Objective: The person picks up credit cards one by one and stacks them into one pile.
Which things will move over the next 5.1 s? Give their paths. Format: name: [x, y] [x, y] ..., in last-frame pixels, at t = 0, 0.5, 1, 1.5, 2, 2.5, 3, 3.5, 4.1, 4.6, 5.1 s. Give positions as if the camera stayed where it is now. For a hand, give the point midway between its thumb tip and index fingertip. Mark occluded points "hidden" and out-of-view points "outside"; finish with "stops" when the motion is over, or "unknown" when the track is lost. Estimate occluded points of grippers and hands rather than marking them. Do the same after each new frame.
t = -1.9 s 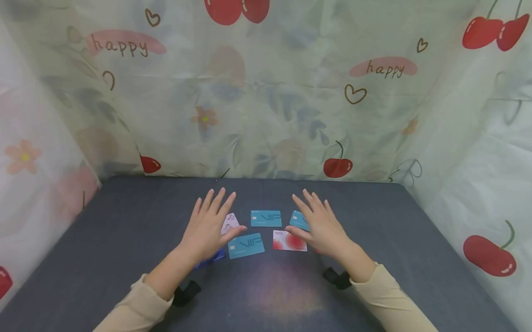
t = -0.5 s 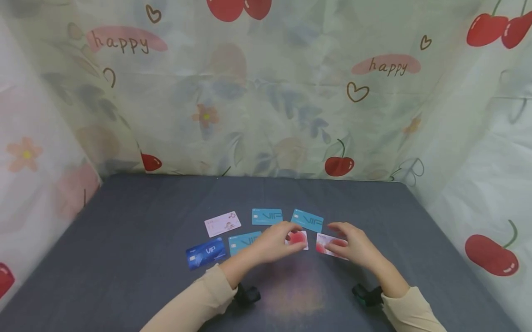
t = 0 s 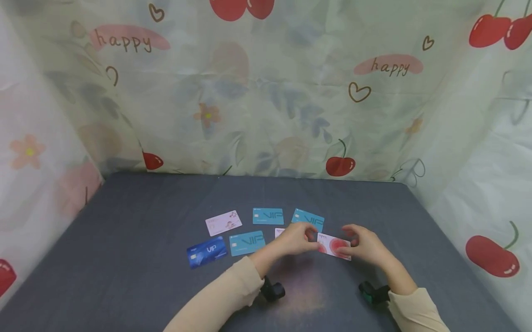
pink card with red circles: [334, 246] [334, 245] [334, 246] [334, 246] [334, 245] [333, 243] [329, 239] [321, 236] [311, 236] [301, 237] [292, 238]
left hand: [318, 236] [317, 239] [319, 238] [318, 238] [319, 238] [319, 235] [315, 232] [307, 230] [298, 229] [288, 231] [280, 233]
right hand: [336, 238] [342, 244] [344, 247] [344, 246] [344, 246] [341, 243] [337, 240] [330, 236] [320, 234] [311, 235] [303, 235]

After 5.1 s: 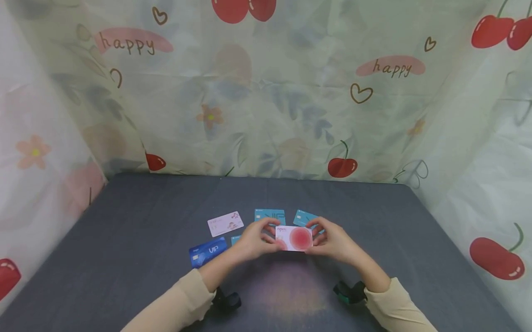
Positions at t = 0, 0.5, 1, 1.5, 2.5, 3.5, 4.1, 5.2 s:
pink card with red circles: [293, 239] [283, 241] [274, 247] [267, 253] [261, 263] [261, 268] stops
left hand: [281, 234] [270, 235] [262, 240] [255, 247] [250, 259] [251, 265] stops
right hand: [305, 236] [295, 238] [285, 244] [278, 249] [273, 259] [273, 263] stops

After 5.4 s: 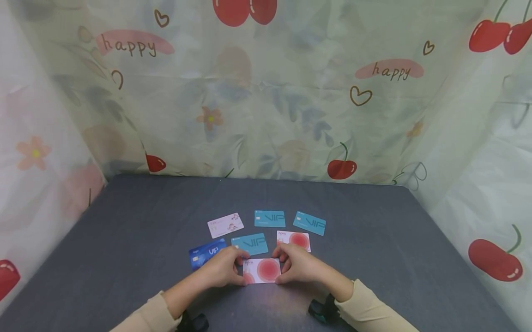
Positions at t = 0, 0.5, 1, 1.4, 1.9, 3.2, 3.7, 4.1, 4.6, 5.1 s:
left hand: [250, 267] [249, 261] [262, 249] [277, 240] [284, 236] [281, 238] [282, 237] [283, 231] [280, 229] [277, 229]
right hand: [273, 266] [278, 259] [289, 247] [299, 241] [306, 237] [305, 240] [305, 239] [306, 236] [304, 234] [302, 233]

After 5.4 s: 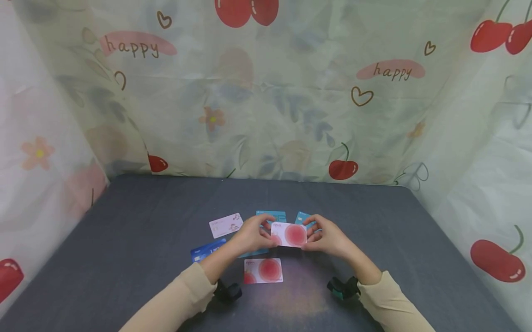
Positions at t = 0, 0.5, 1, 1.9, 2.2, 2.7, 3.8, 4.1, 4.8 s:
pink card with red circles: [288, 234] [284, 238] [280, 241] [273, 245] [270, 247] [268, 251] [264, 257] [263, 259] [263, 265]
left hand: [276, 230] [271, 233] [266, 237] [259, 241] [256, 244] [254, 247] [251, 254] [250, 256] [250, 262]
right hand: [301, 233] [297, 235] [293, 237] [287, 242] [284, 244] [282, 247] [278, 253] [278, 255] [276, 260]

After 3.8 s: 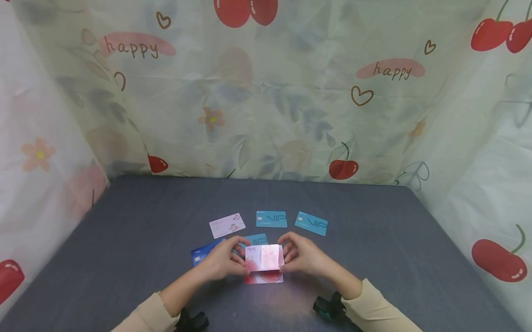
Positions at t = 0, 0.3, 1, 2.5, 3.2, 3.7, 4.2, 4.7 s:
pink card with red circles: [264, 257] [264, 260] [263, 265] [263, 269] stops
left hand: [251, 254] [250, 257] [250, 262] [251, 267] stops
right hand: [279, 253] [278, 256] [276, 260] [275, 264] stops

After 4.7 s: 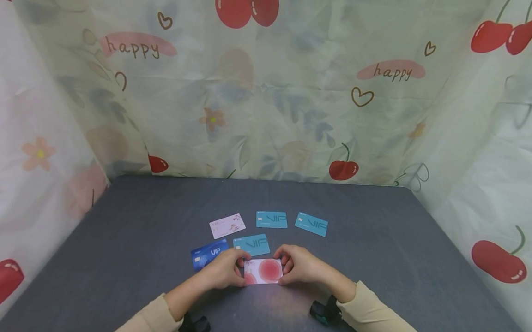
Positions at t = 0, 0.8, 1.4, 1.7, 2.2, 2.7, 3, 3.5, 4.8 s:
left hand: [251, 268] [251, 269] [251, 268] [251, 267] [255, 261] [265, 254] [272, 250] [285, 238] [298, 221]
right hand: [276, 266] [275, 266] [276, 267] [276, 266] [279, 260] [288, 253] [294, 247] [305, 239] [322, 227]

